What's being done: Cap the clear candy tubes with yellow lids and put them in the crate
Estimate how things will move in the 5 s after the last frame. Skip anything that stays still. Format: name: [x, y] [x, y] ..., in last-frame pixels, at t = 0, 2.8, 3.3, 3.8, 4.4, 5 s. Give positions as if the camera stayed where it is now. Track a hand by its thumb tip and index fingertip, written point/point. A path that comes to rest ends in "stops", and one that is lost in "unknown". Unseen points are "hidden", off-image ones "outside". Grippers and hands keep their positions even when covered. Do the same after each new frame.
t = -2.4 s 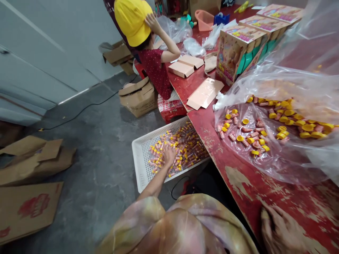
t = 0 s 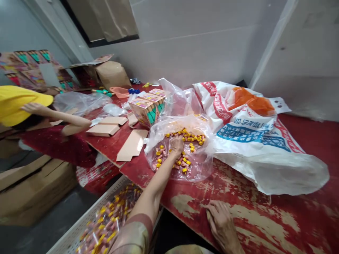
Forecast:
yellow lid with pink candy: hidden [215, 195] [215, 194] [214, 191] [219, 195] [224, 204]
clear plastic tube: hidden hidden hidden [267, 170] [240, 206] [237, 209]
left hand: [181, 140]/[182, 139] [209, 196]/[213, 195] [210, 194]/[213, 194] [210, 189]/[213, 193] [216, 192]/[214, 187] [221, 201]/[219, 196]

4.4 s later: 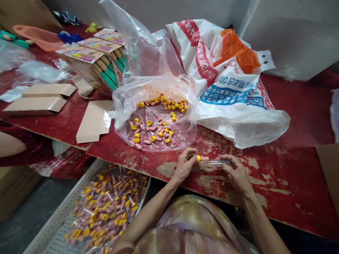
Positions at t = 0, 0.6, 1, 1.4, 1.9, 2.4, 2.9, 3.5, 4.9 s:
yellow lid with pink candy: [201, 159] [205, 164] [207, 167] [218, 168] [218, 168] [217, 168] [207, 164] [206, 168] [213, 170]
clear plastic tube: [219, 163] [216, 166] [214, 169] hidden hidden hidden [213, 168] [213, 171] hidden
left hand: [198, 156]/[196, 152] [203, 163]/[201, 159] [205, 166]/[206, 166] [195, 163]/[201, 161] [194, 162]/[199, 160] [194, 162]/[199, 159] [192, 162]/[198, 158] [193, 162]/[198, 158] [195, 163]/[199, 160]
right hand: [222, 164]/[222, 157] [212, 169]/[212, 163] [211, 171]/[208, 165] [222, 172]/[221, 173] [229, 173]/[223, 173] [223, 170]/[221, 171] [212, 166]/[211, 168] [212, 170]/[210, 170] [214, 171]/[219, 174]

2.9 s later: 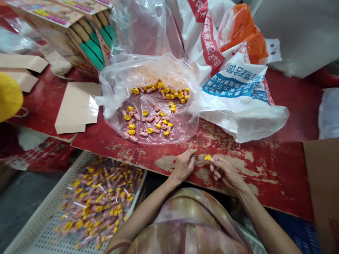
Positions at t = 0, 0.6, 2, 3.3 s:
yellow lid with pink candy: [208, 158] [207, 162] [212, 164] hidden
right hand: [213, 160]/[211, 162] [213, 164]/[210, 164] [214, 165]/[218, 168] [201, 160]/[197, 157]

